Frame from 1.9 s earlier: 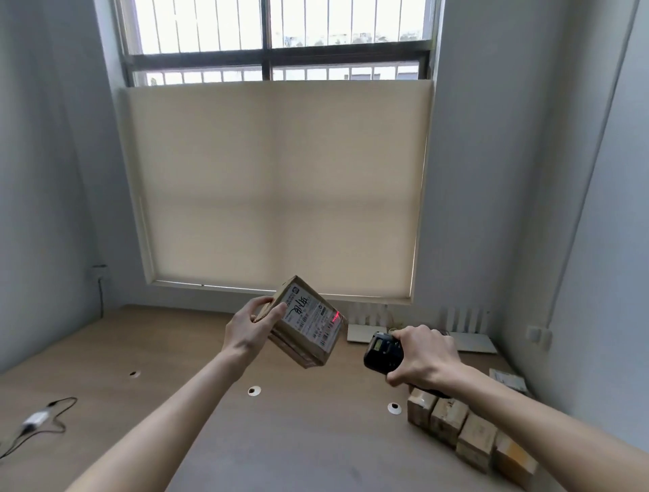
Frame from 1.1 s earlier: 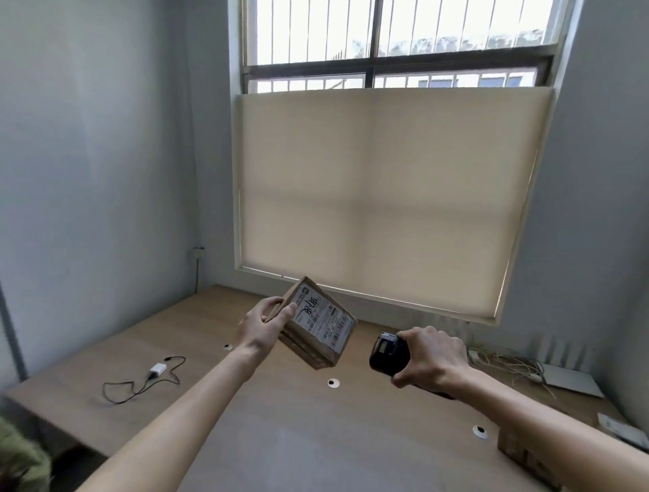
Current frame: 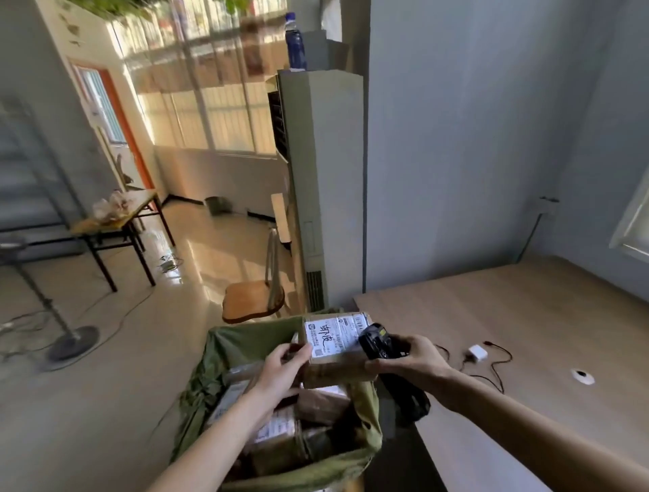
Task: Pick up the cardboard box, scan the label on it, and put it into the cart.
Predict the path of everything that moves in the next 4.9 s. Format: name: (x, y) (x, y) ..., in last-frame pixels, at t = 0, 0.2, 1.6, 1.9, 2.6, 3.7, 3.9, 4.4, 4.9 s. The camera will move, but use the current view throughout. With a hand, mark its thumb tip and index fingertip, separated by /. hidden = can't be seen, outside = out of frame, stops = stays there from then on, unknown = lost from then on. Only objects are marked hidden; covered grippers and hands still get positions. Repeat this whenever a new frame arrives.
black handheld barcode scanner: (393, 369) (330, 354) (459, 353) outside hidden hidden hidden hidden hidden
cardboard box with handwritten characters on its label: (337, 348) (293, 348) (258, 348) stops
left hand: (311, 345)/(308, 348) (265, 341)/(263, 345) (389, 288)/(387, 286) outside unknown
right hand: (366, 369)/(373, 348) (304, 356)/(315, 344) (428, 346)/(445, 333) outside unknown

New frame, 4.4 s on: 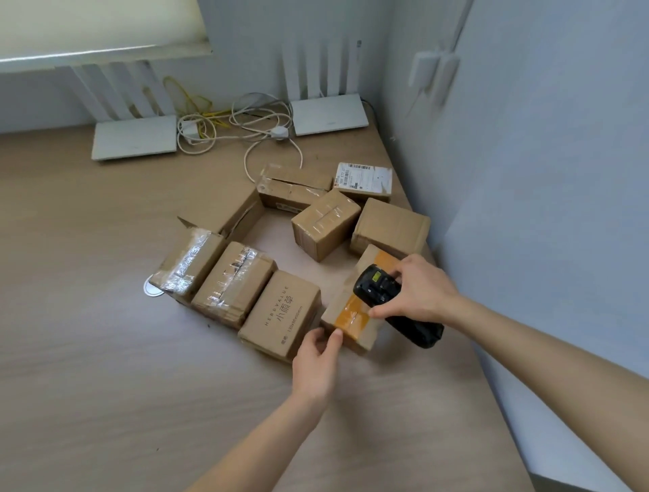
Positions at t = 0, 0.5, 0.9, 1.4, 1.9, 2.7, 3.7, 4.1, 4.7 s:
black handheld barcode scanner: (393, 304) (407, 285) (422, 310) (512, 473) hidden hidden hidden hidden hidden
cardboard box with orange tape: (359, 300) (355, 303) (359, 319) (377, 391) hidden hidden hidden hidden hidden
left hand: (339, 328)/(331, 331) (333, 322)/(334, 331) (337, 336)/(328, 331) (293, 407)/(284, 400) unknown
right hand: (365, 315)/(387, 286) (379, 294)/(394, 266) (391, 314)/(409, 286) (461, 459)/(495, 396) unknown

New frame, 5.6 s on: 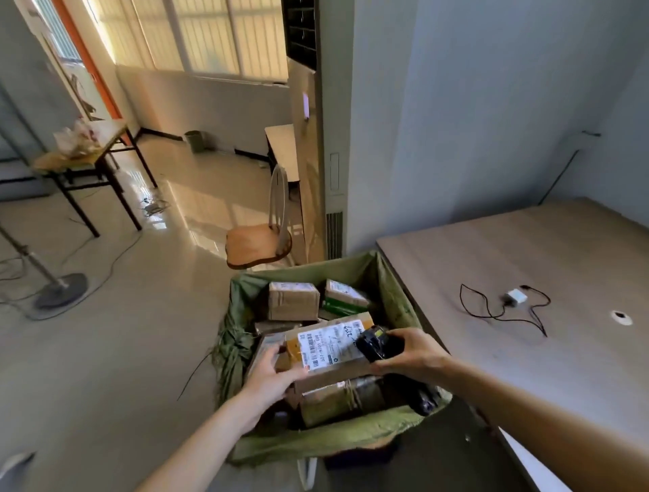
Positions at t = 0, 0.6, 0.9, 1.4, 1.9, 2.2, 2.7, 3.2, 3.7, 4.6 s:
black handheld barcode scanner: (393, 365) (405, 393) (423, 382) outside hidden hidden hidden hidden hidden hidden
cardboard box with orange tape: (333, 352) (343, 404) stops
left hand: (312, 372)/(288, 350) (308, 377)/(294, 360) (317, 348)/(312, 333) (546, 321)/(509, 279) unknown
right hand: (371, 373)/(378, 359) (372, 392)/(392, 366) (391, 383)/(411, 354) outside unknown

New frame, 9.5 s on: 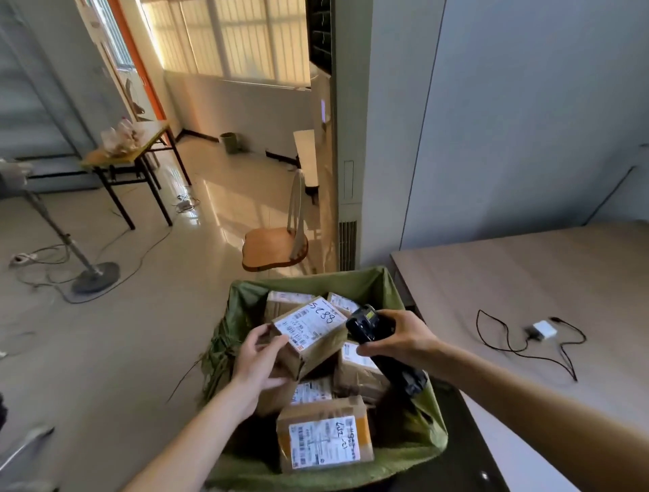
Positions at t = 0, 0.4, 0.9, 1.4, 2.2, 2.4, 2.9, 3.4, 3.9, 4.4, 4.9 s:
black handheld barcode scanner: (385, 349) (381, 334) (587, 400) hidden hidden hidden hidden hidden hidden hidden hidden
printed cardboard box with label marked 5288: (309, 335) (307, 367) stops
left hand: (286, 337)/(275, 330) (279, 321)/(273, 320) (414, 272)/(404, 259) unknown
right hand: (357, 354)/(365, 336) (355, 338)/(364, 316) (525, 389)/(553, 338) unknown

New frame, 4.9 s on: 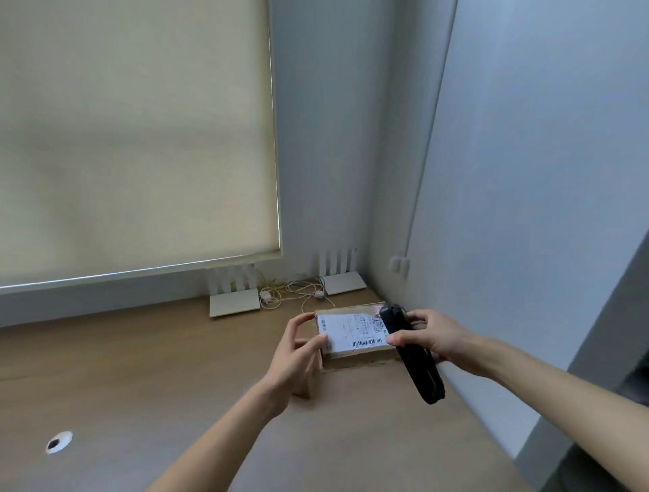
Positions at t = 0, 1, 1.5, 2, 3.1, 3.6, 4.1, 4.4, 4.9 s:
black handheld barcode scanner: (412, 353) (430, 310) (414, 315) (394, 314) hidden hidden hidden hidden hidden
cardboard box with clear tape and white label: (355, 336) (315, 289) (273, 278) (256, 284) hidden hidden hidden hidden hidden
left hand: (330, 335)/(319, 314) (306, 294)/(295, 273) (262, 282)/(254, 262) (243, 289)/(237, 268) unknown
right hand: (391, 347)/(391, 327) (401, 326)/(399, 299) (391, 335)/(390, 294) (370, 338)/(367, 294) unknown

